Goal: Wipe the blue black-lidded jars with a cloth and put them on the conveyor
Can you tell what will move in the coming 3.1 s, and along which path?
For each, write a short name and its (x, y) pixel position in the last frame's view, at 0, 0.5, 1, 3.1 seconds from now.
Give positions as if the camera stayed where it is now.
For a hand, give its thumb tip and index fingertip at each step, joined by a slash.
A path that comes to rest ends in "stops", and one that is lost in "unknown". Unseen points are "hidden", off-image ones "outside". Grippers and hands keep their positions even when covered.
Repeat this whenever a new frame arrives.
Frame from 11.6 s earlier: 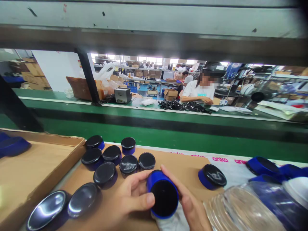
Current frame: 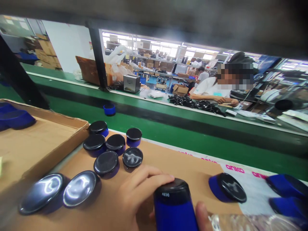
blue jar with black lid: (174, 207) (167, 192) (177, 201) (144, 115)
blue jar with black lid: (134, 137) (134, 137) (134, 137) (142, 131)
left hand: (168, 211)/(176, 183) (163, 185)/(164, 180) (147, 181)/(162, 161) unknown

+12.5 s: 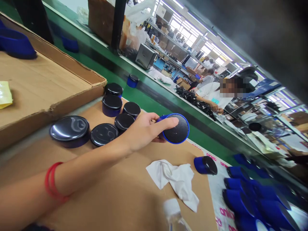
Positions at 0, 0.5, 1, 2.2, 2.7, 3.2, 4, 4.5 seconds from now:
blue jar with black lid: (174, 128) (171, 128) (174, 130) (178, 144) (177, 146) (180, 148) (178, 157) (175, 161)
white cloth: (174, 180) (174, 180) (170, 171) (200, 154) hidden hidden (234, 150) (234, 150)
left hand: (182, 123)/(171, 126) (178, 123)/(169, 127) (182, 126)/(169, 127) (186, 141)/(169, 136) (188, 146)/(171, 139) (191, 144)/(171, 138) (178, 129)/(173, 144) (186, 145)/(178, 156)

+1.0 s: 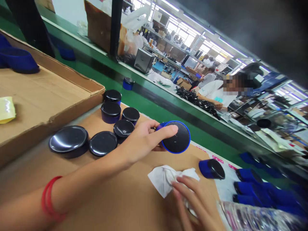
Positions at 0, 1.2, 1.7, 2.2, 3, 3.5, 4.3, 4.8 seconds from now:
blue jar with black lid: (174, 137) (180, 151) (179, 153) (182, 155) (180, 165) (178, 169) (176, 171) (175, 165)
white cloth: (172, 182) (200, 165) hidden hidden (239, 160) (238, 160) (233, 163) (235, 161)
left hand: (182, 132)/(169, 133) (187, 148)/(170, 142) (190, 153)/(173, 145) (193, 152)/(173, 144) (179, 135)/(176, 150) (188, 151)/(181, 163) (180, 149)/(176, 157) (179, 145)/(174, 153)
right hand: (168, 190)/(167, 182) (194, 158)/(198, 152) unknown

